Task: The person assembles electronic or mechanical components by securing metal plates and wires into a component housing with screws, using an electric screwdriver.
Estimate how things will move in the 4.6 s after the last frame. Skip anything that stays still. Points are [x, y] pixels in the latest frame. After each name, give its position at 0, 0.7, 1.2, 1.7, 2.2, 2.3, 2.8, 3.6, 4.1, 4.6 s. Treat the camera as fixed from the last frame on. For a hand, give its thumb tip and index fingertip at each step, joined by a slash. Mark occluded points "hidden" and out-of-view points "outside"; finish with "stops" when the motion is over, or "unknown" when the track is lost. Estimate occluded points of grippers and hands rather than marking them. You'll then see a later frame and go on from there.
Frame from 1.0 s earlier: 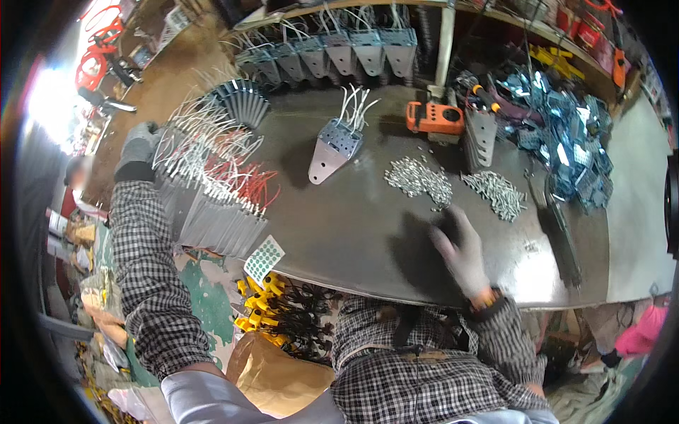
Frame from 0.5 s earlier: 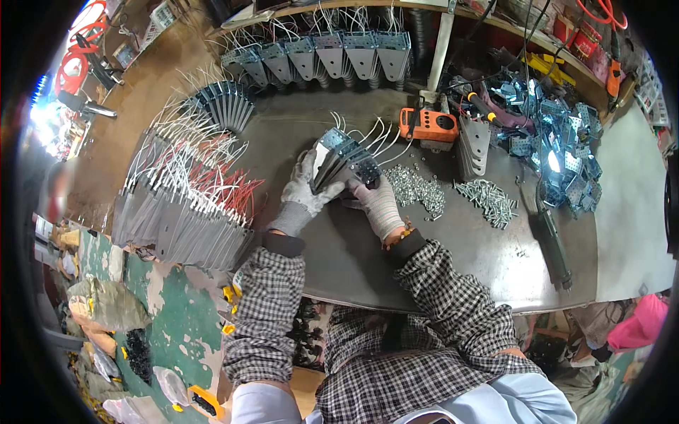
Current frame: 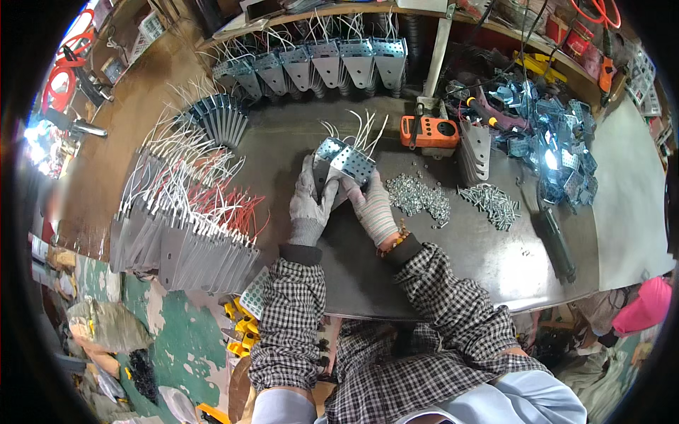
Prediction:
stack of gray plates with blue brackets and white wires: [343, 167] [333, 160] [334, 151] [313, 157] [306, 154] [303, 154] [310, 155] [315, 154] [314, 156] [321, 158]
left hand: [335, 182]/[311, 158] [329, 180]/[304, 163] [318, 175]/[313, 171] [294, 180]/[297, 168] [300, 166]/[312, 156] [297, 167]/[308, 158] [300, 172]/[309, 167] [287, 167]/[304, 161] [285, 177]/[307, 168] [279, 197]/[282, 182]
right hand: [345, 184]/[364, 165] [333, 159]/[356, 152] [338, 136]/[345, 143] [323, 143]/[337, 142] [312, 162]/[339, 142] [305, 165]/[338, 145] [304, 176]/[334, 156] [302, 188]/[339, 166] [298, 194]/[338, 171] [315, 222]/[343, 192]

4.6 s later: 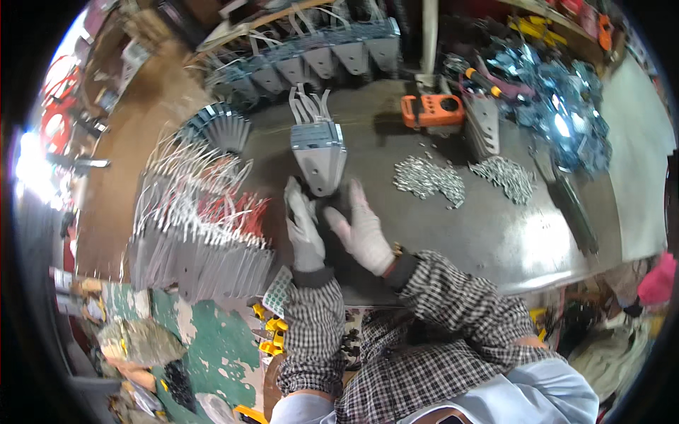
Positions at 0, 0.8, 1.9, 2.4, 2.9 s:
single gray plate with blue bracket and white wires: hidden hidden [485, 255] [462, 248] [435, 244]
left hand: [288, 199]/[289, 184] [139, 159]/[129, 166] [480, 247]/[486, 237] [472, 244]/[475, 233] [443, 243]/[440, 229]
right hand: [326, 219]/[351, 185] [421, 273]/[430, 234] [496, 239]/[493, 217] [531, 180]/[522, 169] [526, 184]/[521, 171]

